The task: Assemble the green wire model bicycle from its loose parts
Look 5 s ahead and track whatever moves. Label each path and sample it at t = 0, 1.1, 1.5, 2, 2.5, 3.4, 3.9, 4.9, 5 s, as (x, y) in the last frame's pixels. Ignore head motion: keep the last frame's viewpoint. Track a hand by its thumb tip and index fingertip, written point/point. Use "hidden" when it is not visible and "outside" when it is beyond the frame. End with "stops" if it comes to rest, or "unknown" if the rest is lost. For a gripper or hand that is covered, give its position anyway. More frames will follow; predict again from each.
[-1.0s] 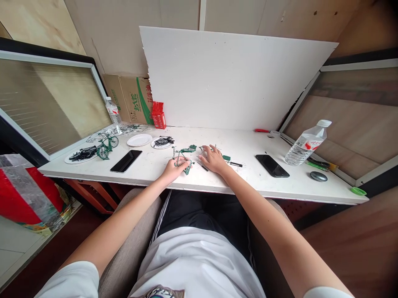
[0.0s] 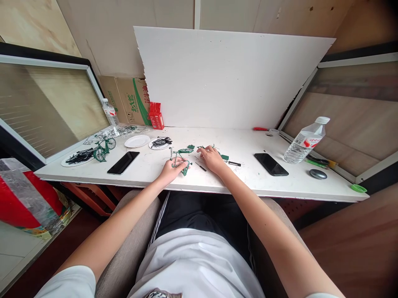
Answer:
right hand: (204, 156)/(197, 152) (203, 154)/(199, 149) (189, 154)/(190, 150) (185, 159)/(187, 152) (185, 158)/(186, 150) (185, 159)/(186, 153) (184, 159)/(186, 154) (185, 161)/(186, 158) (187, 159)/(187, 158)

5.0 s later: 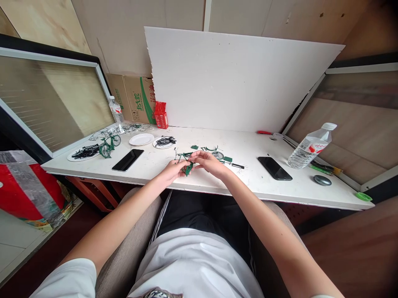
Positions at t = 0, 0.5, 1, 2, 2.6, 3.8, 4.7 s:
small thin screwdriver: hidden (203, 166) (203, 164) (196, 159) stops
right hand: (192, 158)/(192, 158) (205, 170)/(208, 168) (206, 166)/(206, 168) (202, 158)/(196, 158) (202, 159)/(195, 158) (196, 162)/(197, 162) (198, 159)/(197, 160)

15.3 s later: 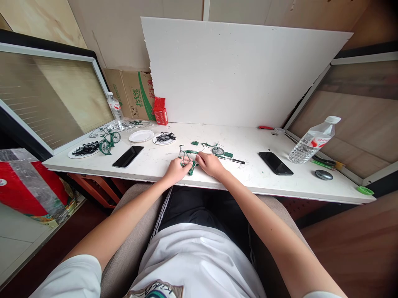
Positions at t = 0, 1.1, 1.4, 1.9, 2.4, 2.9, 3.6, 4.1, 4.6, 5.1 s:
right hand: (198, 157)/(198, 162) (198, 157)/(198, 161) (198, 157)/(198, 161) (197, 157)/(198, 161) (197, 157)/(198, 162) (197, 157)/(198, 162) (196, 157)/(198, 161) (204, 159)/(197, 156) (202, 156)/(198, 155) (201, 155)/(198, 152)

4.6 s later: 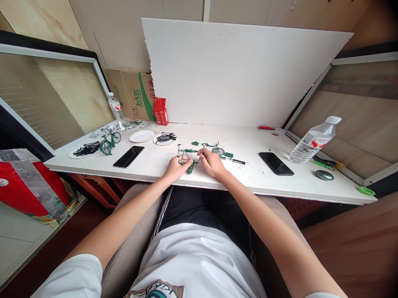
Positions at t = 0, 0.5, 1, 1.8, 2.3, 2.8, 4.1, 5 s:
partly assembled green model bicycle: (187, 161) (185, 161) (183, 160) (184, 160) (184, 160) (184, 160) (180, 157) (179, 157)
left hand: (194, 161)/(191, 162) (193, 158)/(190, 160) (191, 156)/(189, 159) (191, 156)/(189, 159) (191, 157)/(189, 159) (191, 160)/(189, 160) (189, 158)/(186, 156) (188, 158)/(185, 155)
right hand: (203, 156)/(198, 155) (201, 155)/(198, 153) (203, 153)/(200, 153) (202, 153)/(199, 154) (202, 153)/(199, 154) (200, 156)/(197, 157) (195, 159)/(200, 163) (195, 160)/(197, 159)

